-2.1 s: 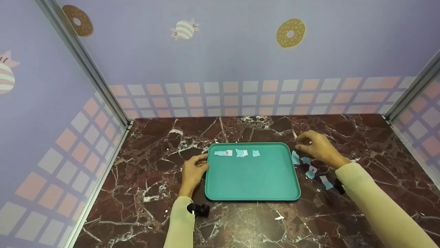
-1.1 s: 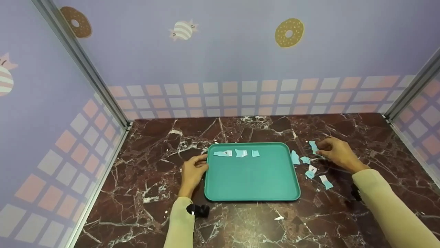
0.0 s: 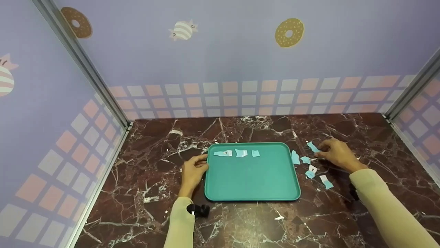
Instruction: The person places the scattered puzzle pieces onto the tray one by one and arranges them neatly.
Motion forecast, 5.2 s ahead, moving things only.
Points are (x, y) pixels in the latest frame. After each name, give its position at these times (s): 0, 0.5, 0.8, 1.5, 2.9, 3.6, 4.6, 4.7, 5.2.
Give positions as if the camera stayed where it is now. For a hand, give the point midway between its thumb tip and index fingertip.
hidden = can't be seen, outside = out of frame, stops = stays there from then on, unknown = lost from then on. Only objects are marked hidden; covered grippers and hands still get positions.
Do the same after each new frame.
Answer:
long jagged light blue paper piece: (313, 147) (313, 148) (311, 147) (296, 146) (271, 154) stops
right hand: (313, 149) (314, 150) (313, 149) (296, 147) (274, 152) (272, 151) (283, 142) (286, 142) (294, 146)

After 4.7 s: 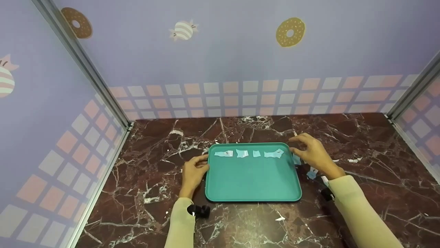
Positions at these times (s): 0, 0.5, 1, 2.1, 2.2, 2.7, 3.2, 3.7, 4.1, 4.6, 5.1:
tapered light blue paper piece: (296, 159) (296, 159) (296, 159) (296, 158) (296, 158) (296, 156) (295, 155) (296, 155) (297, 156) (297, 155) (300, 151)
right hand: (287, 143) (296, 146) (296, 151) (296, 155) (295, 155) (296, 155) (294, 154) (298, 155) (297, 155) (299, 155) (300, 150)

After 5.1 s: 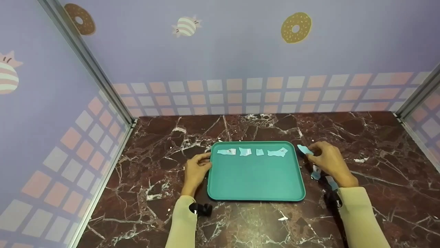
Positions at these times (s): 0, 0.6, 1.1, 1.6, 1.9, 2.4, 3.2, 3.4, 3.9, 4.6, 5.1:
tapered light blue paper piece: (305, 149) (287, 150) (269, 153) (249, 157) (241, 159) (233, 162) (225, 163) stops
right hand: (305, 149) (288, 150) (270, 152) (251, 155) (244, 156) (234, 159) (225, 159) (224, 160) (224, 160) (235, 156) (251, 154)

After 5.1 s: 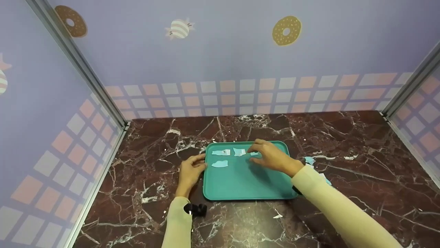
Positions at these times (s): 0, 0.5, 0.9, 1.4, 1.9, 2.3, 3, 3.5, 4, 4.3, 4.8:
blue and white paper piece with red mark: (309, 166) (309, 166) (309, 166) (309, 166) (309, 166) (309, 171) (305, 170) (305, 170) (302, 164) (297, 160) (285, 159)
right hand: (246, 154) (263, 151) (278, 150) (297, 154) (305, 163) (308, 165) (307, 169) (308, 169) (305, 163) (300, 160) (288, 158)

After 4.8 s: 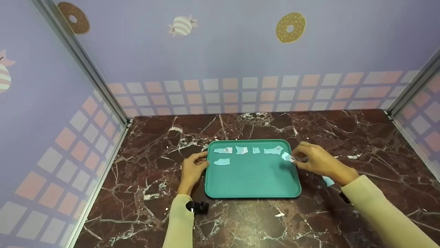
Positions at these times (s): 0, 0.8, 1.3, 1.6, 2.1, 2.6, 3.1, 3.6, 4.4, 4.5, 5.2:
blue and white paper piece with red mark: (287, 157) (265, 157) (253, 159) (248, 159) (244, 161) stops
right hand: (290, 157) (267, 157) (256, 157) (251, 157) (246, 158) (244, 158) (243, 159) (243, 158) (255, 155) (258, 155) (278, 153)

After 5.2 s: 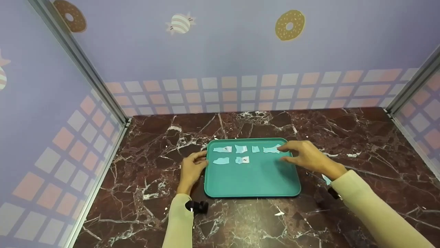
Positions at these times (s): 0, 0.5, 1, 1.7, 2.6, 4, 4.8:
small light blue paper piece: (312, 157) (312, 157) (312, 157) (312, 157) (311, 156) (306, 154) (283, 152)
right hand: (277, 152) (293, 150) (303, 148) (308, 152) (308, 155) (307, 152) (284, 151)

